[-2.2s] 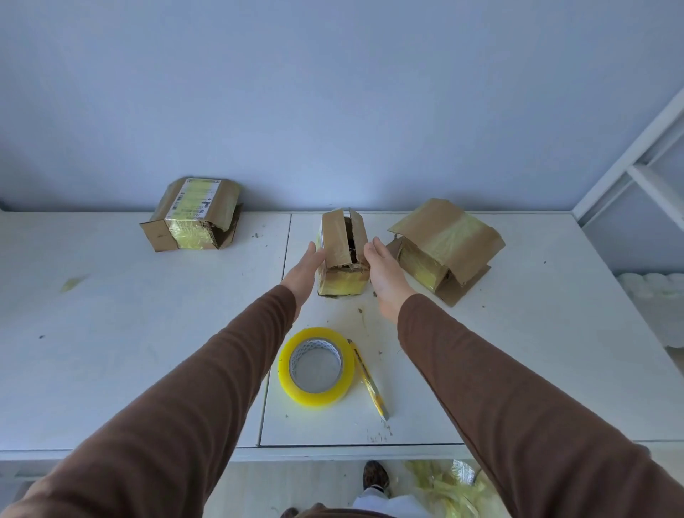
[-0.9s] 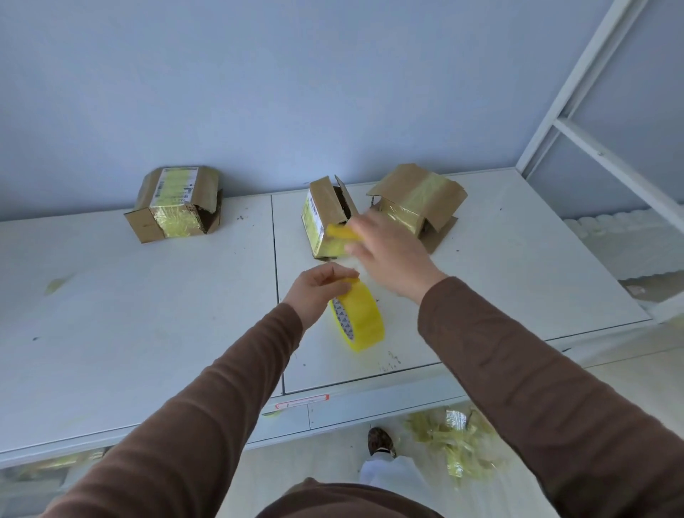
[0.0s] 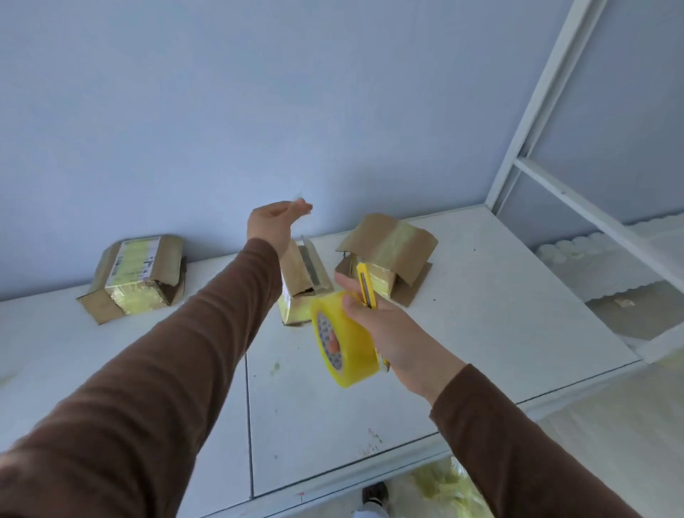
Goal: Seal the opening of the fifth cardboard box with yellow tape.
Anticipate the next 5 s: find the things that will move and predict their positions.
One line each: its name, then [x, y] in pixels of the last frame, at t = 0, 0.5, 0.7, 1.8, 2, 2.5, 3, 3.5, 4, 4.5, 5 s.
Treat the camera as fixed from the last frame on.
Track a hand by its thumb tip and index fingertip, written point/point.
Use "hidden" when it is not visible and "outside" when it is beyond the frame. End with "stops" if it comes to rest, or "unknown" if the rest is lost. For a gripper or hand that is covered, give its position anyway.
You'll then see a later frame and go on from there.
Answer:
small taped cardboard box: [302, 282] [303, 276] [295, 279] [290, 281] [287, 276] [273, 270] [264, 250] [253, 245] [264, 248] [269, 260] [271, 245]
yellow tape roll: [344, 340] [344, 332] [327, 336] [319, 345] [319, 344] [304, 264] [275, 221] [270, 239] [288, 257] [275, 237] [304, 313]
yellow utility knife: [370, 299] [359, 288] [341, 290] [324, 314] [325, 312] [320, 231] [285, 189] [288, 222] [307, 233] [297, 223] [313, 282]
left hand: [305, 202]/[311, 207] [298, 225]/[305, 238] [286, 231]/[294, 244] [279, 260]/[292, 253] [275, 251]/[287, 260] [264, 256]/[268, 263] [295, 276]/[243, 233] [282, 266]/[246, 226] [282, 257]/[261, 252] [265, 246]/[272, 244] [277, 282]/[287, 241]
right hand: [345, 294]/[332, 275] [339, 285]/[329, 276] [322, 288]/[312, 280] [303, 310]/[298, 311] [304, 309]/[298, 310] [299, 231]/[295, 221] [258, 183]/[265, 185] [274, 230]/[266, 232] [290, 244]/[281, 244] [279, 229]/[274, 228] [300, 288]/[316, 306]

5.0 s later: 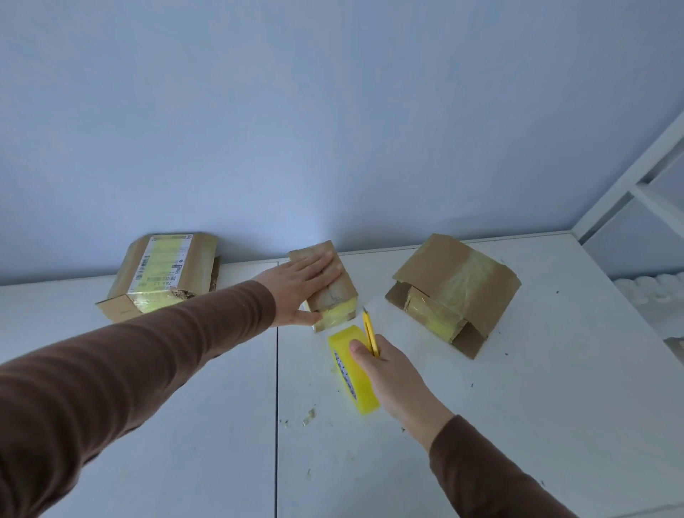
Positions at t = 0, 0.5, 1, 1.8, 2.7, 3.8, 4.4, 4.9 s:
small taped cardboard box: [326, 286] [339, 287] [329, 286] [329, 286] [329, 286] [329, 286] [327, 276] [337, 295]
yellow tape roll: [355, 370] [318, 395] [319, 392] [319, 379] [300, 405] [282, 415] stops
yellow utility knife: [371, 334] [341, 360] [374, 329] [372, 299] [315, 335] [324, 427] stops
left hand: [321, 315]/[336, 262] [319, 307]/[360, 296] [319, 332]/[323, 346] [323, 332]/[330, 337] [321, 377]/[318, 358] [317, 306]/[305, 271] [325, 304]/[329, 267] [349, 322]/[344, 291]
right hand: [353, 338]/[371, 365] [322, 352]/[320, 370] [355, 329]/[373, 334] [371, 304]/[377, 303] [321, 336]/[310, 333] [353, 288]/[352, 272] [332, 306]/[341, 287] [380, 287]/[356, 275]

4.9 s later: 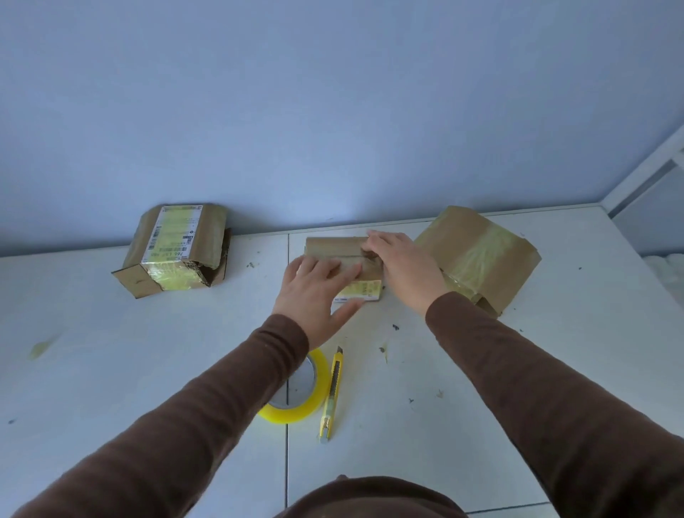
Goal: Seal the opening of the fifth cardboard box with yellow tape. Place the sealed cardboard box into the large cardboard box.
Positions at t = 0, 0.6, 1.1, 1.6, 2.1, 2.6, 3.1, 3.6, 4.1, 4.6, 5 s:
small taped cardboard box: [345, 267] [341, 271] [337, 272] [337, 274] [332, 283] [80, 462] outside outside outside outside outside
left hand: [357, 295]/[354, 264] [311, 255]/[328, 259] [294, 259]/[293, 242] [330, 259]/[320, 259] [280, 244]/[273, 250] [18, 491]/[45, 459] outside outside outside outside outside
right hand: [391, 261]/[367, 247] [366, 250]/[375, 241] [353, 274]/[347, 277] [344, 260]/[345, 253] [334, 256]/[322, 250] [141, 360]/[158, 317] outside outside outside outside outside

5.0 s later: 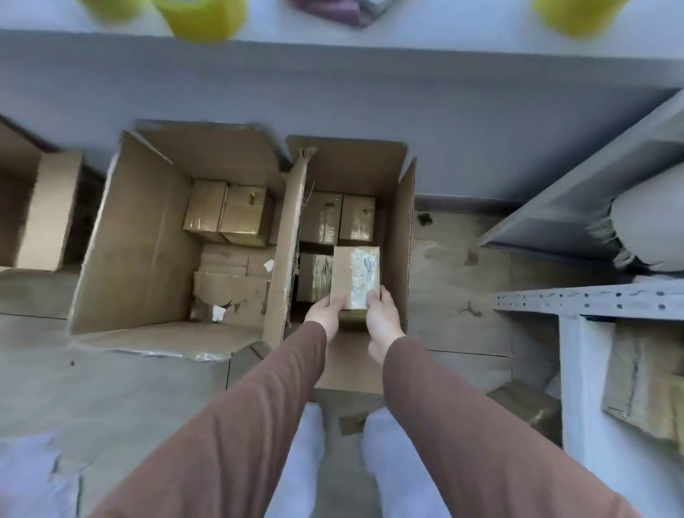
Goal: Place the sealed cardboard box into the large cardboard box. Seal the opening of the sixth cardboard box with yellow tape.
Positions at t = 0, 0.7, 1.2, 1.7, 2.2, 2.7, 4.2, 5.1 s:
left hand: [340, 294]/[338, 295] [344, 290]/[339, 285] [344, 285]/[333, 285] [459, 210]/[432, 213] unknown
right hand: [375, 291]/[383, 285] [366, 291]/[367, 281] [361, 281]/[377, 277] [541, 236]/[555, 205] unknown

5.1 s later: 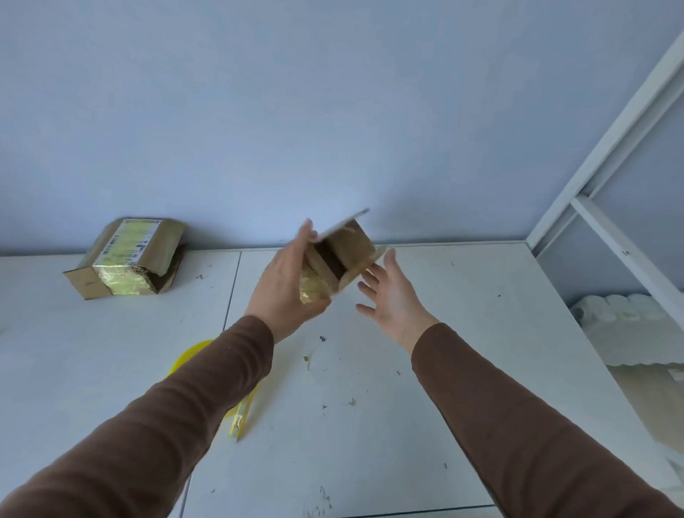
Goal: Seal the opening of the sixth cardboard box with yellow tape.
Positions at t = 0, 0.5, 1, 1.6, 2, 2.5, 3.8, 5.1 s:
taped cardboard box with side flaps: [338, 260] [350, 265] [330, 299] [337, 301] [337, 301] [335, 300] [336, 301] [330, 306]
left hand: [328, 299]/[308, 222] [341, 304]/[304, 245] [303, 274]/[308, 284] [316, 294]/[279, 276] [316, 292]/[318, 291] [318, 290]/[326, 291] [317, 291]/[330, 294] [243, 399]/[250, 349]
right hand: [387, 247]/[361, 263] [387, 258]/[385, 263] [385, 278]/[397, 272] [373, 298]/[376, 293] [366, 288]/[356, 294] [353, 287]/[350, 284] [349, 288]/[347, 283] [243, 394]/[247, 397]

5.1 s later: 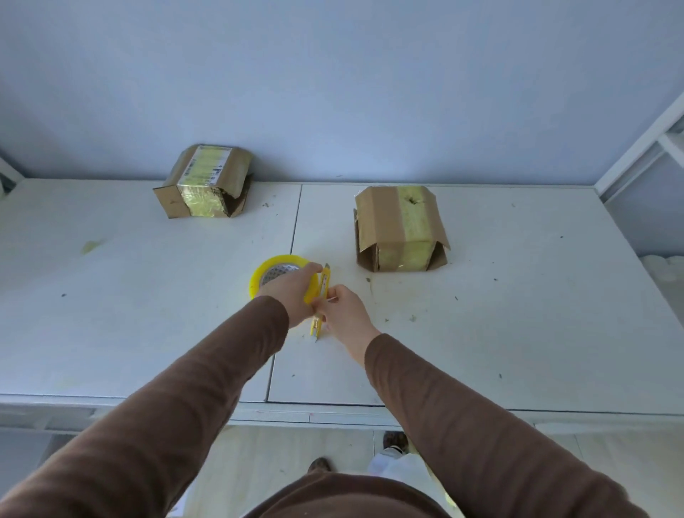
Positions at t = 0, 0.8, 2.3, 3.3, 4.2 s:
yellow tape roll: [282, 280] [322, 303] [435, 285] [411, 274] [395, 296]
yellow utility knife: [321, 302] [319, 243] [449, 270] [425, 265] [453, 259]
left hand: [316, 306]/[320, 265] [325, 266]/[327, 264] [426, 175]/[414, 182] [436, 198]/[413, 181] [399, 243]/[377, 244]
right hand: [315, 302]/[320, 304] [338, 242]/[335, 240] [430, 250]/[424, 235] [408, 244]/[407, 238] [430, 262]/[439, 260]

